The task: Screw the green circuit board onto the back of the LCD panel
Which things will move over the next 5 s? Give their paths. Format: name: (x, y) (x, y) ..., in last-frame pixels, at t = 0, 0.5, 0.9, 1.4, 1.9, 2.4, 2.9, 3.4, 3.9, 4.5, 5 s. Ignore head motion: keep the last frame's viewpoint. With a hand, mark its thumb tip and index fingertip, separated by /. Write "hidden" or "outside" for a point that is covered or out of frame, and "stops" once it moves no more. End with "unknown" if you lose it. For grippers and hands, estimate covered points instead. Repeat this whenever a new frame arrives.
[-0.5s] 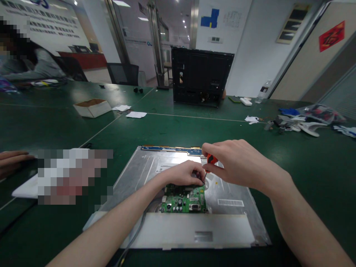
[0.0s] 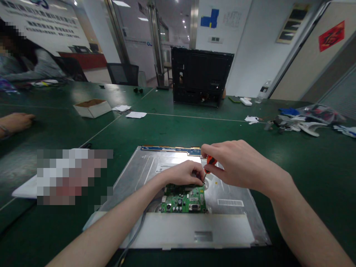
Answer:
orange and black screwdriver: (210, 162) (210, 163) (209, 163) (210, 161) (211, 161) (214, 161) (224, 153) (235, 150) (245, 149) stops
left hand: (201, 186)/(203, 184) (202, 186)/(203, 184) (202, 186)/(202, 184) (202, 187)/(204, 184) (202, 186)/(204, 185) (201, 186)/(203, 184) (187, 156)/(189, 158) (178, 169)/(178, 171) (198, 203)/(207, 204) (200, 207)/(207, 210) (201, 211)/(210, 210)
right hand: (207, 164)/(209, 162) (206, 167)/(207, 162) (208, 167)/(207, 163) (207, 165)/(209, 162) (207, 164)/(208, 161) (208, 163)/(212, 159) (219, 156)/(222, 151) (230, 155)/(233, 149) (238, 154)/(243, 148) (242, 155)/(245, 148) (239, 158)/(243, 150)

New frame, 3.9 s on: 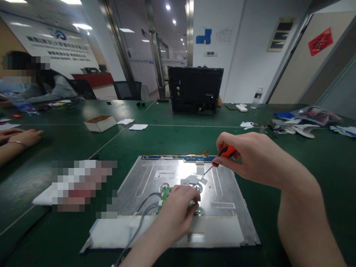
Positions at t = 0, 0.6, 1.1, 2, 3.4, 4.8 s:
orange and black screwdriver: (224, 154) (225, 155) (225, 156) (208, 184) (205, 186) (202, 193)
left hand: (191, 206)/(199, 207) (194, 210)/(200, 213) (194, 214)/(203, 213) (201, 246)/(203, 230) (198, 253)/(204, 226) (203, 258)/(203, 226)
right hand: (218, 159)/(222, 153) (221, 160)/(224, 153) (219, 162)/(222, 155) (209, 192)/(208, 187) (205, 193)/(204, 189) (201, 198)/(205, 196)

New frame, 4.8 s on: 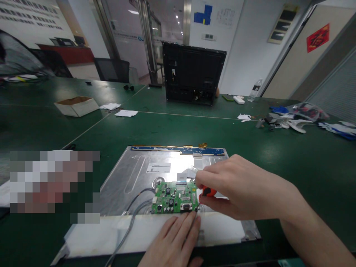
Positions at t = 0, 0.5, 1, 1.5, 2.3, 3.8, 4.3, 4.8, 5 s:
orange and black screwdriver: (206, 192) (206, 196) (204, 199) (206, 192) (206, 195) hidden hidden hidden (211, 198)
right hand: (205, 198)/(210, 195) (202, 199)/(207, 196) (203, 205)/(206, 200) (202, 196)/(206, 191) (207, 203)/(208, 197) unknown

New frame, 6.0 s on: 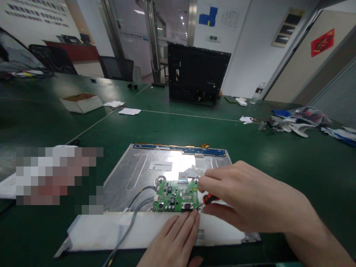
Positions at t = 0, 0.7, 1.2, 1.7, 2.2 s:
right hand: (208, 205)/(211, 202) (211, 204)/(210, 201) (206, 202)/(210, 200) (206, 200)/(209, 198) (212, 199)/(211, 199)

